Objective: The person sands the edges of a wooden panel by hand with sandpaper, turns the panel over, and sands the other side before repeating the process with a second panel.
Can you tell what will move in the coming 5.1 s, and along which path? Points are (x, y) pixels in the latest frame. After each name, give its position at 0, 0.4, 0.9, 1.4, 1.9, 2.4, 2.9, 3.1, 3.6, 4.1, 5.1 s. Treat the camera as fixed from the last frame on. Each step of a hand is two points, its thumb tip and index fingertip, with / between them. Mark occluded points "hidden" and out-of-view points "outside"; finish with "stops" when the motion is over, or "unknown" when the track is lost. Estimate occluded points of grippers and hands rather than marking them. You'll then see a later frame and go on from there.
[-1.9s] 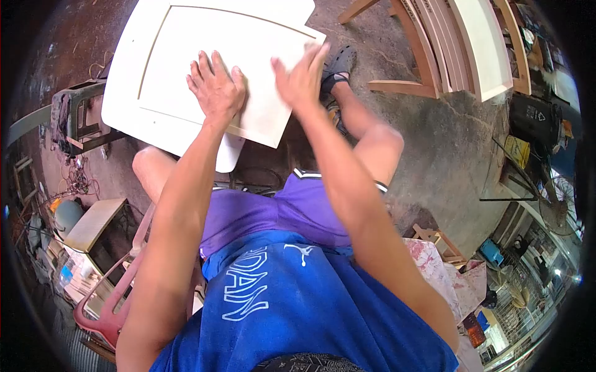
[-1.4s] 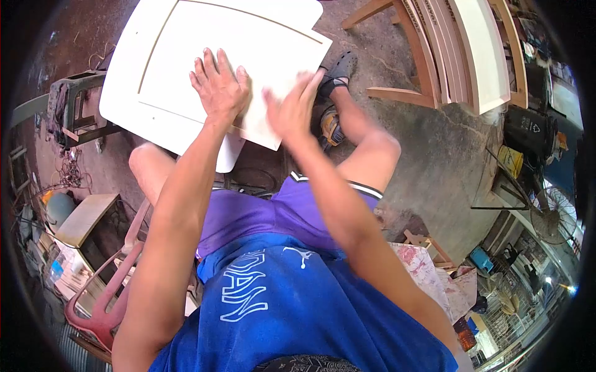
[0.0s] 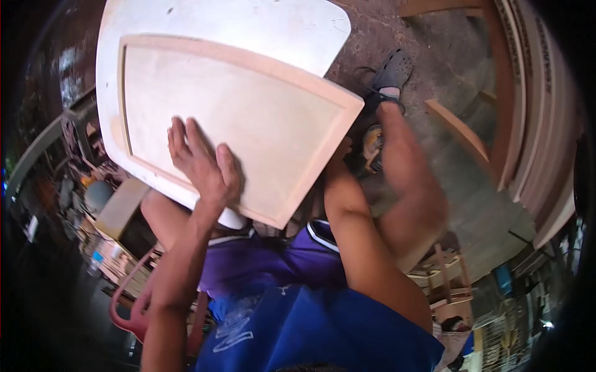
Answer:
pale wooden panel with raised rim: (231, 121) (197, 146) (182, 157) (189, 157) hidden hidden hidden hidden hidden hidden hidden
folded piece of sandpaper: (343, 149) (363, 164) (281, 158) (305, 166) (301, 164) (293, 190) (284, 208) (279, 213) (282, 214) (276, 225) (266, 242)
left hand: (223, 145)/(190, 119) (210, 150)/(180, 130) (157, 153)/(138, 144) (155, 152)/(137, 145) unknown
right hand: (315, 135)/(322, 140) (363, 160)/(373, 150) (328, 139)/(310, 128) (349, 143)/(320, 127) (346, 141)/(319, 127) (333, 166)/(306, 157) (318, 184)/(296, 177) (313, 190)/(292, 182) (315, 192)/(292, 181) (312, 211)/(284, 201) (299, 228)/(274, 220)

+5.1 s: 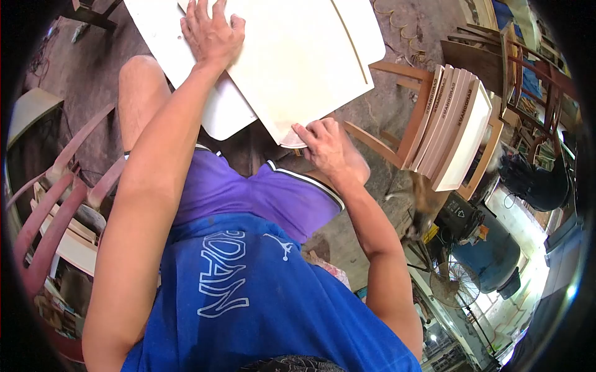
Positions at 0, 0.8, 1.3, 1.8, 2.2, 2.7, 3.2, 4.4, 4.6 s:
folded piece of sandpaper: (293, 140) (284, 149) (285, 150) (290, 147) (311, 128) (315, 124) (337, 110) (362, 95) (358, 96)
right hand: (307, 143)/(296, 128) (297, 148)/(281, 135) (299, 149)/(283, 138) (304, 144)/(290, 133) (321, 137)/(309, 118) (330, 127)/(322, 110) (349, 114)/(341, 100) (374, 103)/(368, 87) (369, 105)/(365, 89)

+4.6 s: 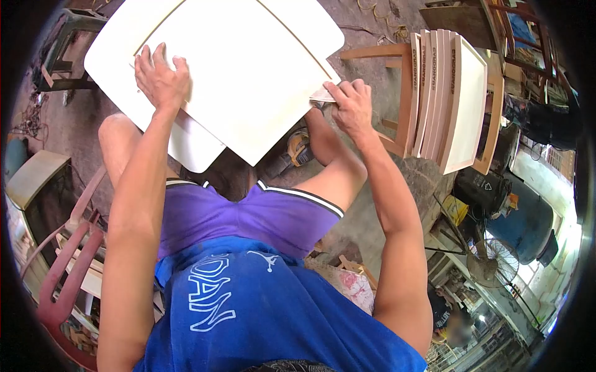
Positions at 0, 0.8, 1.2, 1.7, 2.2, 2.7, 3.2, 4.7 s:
folded piece of sandpaper: (322, 94) (327, 92) (326, 94) (326, 94) (326, 94) (283, 137) (271, 148) (312, 110)
right hand: (337, 99)/(326, 84) (343, 97)/(331, 81) (336, 102)/(327, 88) (336, 101)/(330, 86) (331, 104)/(330, 88) (300, 140)/(287, 126) (286, 149)/(276, 134) (324, 115)/(314, 101)

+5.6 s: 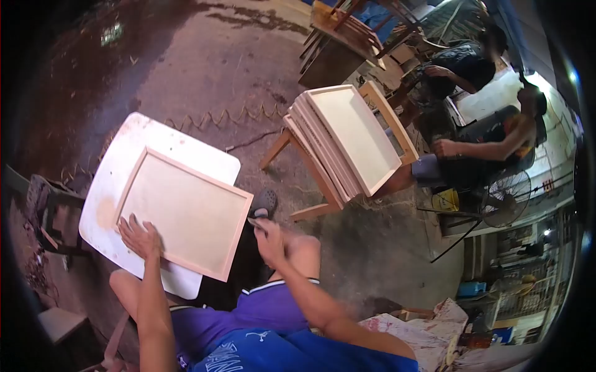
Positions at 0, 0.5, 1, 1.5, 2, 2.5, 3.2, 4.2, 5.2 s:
pale wooden panel with raised rim: (184, 212) (187, 217) (187, 222) (188, 218) (186, 215) (183, 217) (180, 218) (175, 223) hidden
folded piece of sandpaper: (256, 224) (259, 243) (263, 249) (260, 247) (266, 245) (265, 245) (249, 225) (244, 207) (237, 227)
left hand: (143, 224)/(129, 215) (218, 258)/(209, 243) (231, 276)/(227, 269) (244, 222)/(243, 206) (247, 200)/(242, 194) (242, 201)/(238, 196) (230, 270)/(217, 248) (167, 231)/(148, 222) unknown
right hand: (258, 226)/(257, 223) (256, 246)/(259, 251) (263, 251)/(263, 244) (262, 244)/(261, 240) (265, 242)/(263, 237) (265, 238)/(261, 237) (249, 230)/(247, 223) (245, 214)/(240, 209) (240, 232)/(234, 226)

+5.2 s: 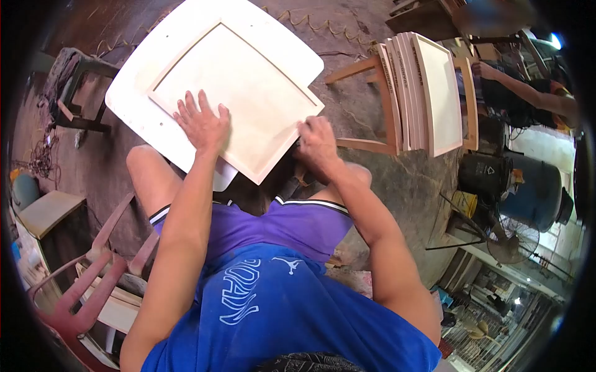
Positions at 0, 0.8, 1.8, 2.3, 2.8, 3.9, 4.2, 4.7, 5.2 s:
pale wooden panel with raised rim: hidden (241, 102) (234, 102) (234, 101) (237, 102) (249, 106) (260, 106) (249, 99) (245, 101)
folded piece of sandpaper: (302, 127) (321, 109) (330, 112) (322, 116) (318, 118) (319, 178) (272, 198) (285, 154) (254, 162)
right hand: (303, 134)/(299, 125) (322, 114)/(322, 100) (331, 107)/(330, 102) (325, 101)/(320, 108) (320, 105)/(317, 113) (323, 164)/(322, 166) (269, 185)/(272, 190) (284, 152)/(283, 147) (264, 164)/(254, 159)

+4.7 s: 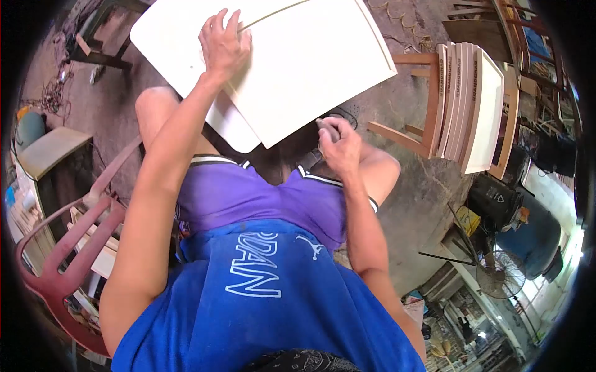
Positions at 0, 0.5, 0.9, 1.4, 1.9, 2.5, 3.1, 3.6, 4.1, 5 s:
folded piece of sandpaper: (327, 129) (290, 129) (273, 141) (279, 138) (285, 135) (292, 128) (286, 135) (291, 131) (310, 124) (339, 107)
left hand: (249, 30)/(242, 12) (245, 34)/(229, 21) stops
right hand: (326, 127)/(326, 122) (300, 134)/(291, 127) (286, 146)/(274, 142) (288, 142)/(279, 138) (295, 137)/(289, 133) (299, 134)/(293, 126) (295, 145)/(289, 130) (301, 139)/(297, 124) (321, 128)/(314, 116) (348, 113)/(342, 104)

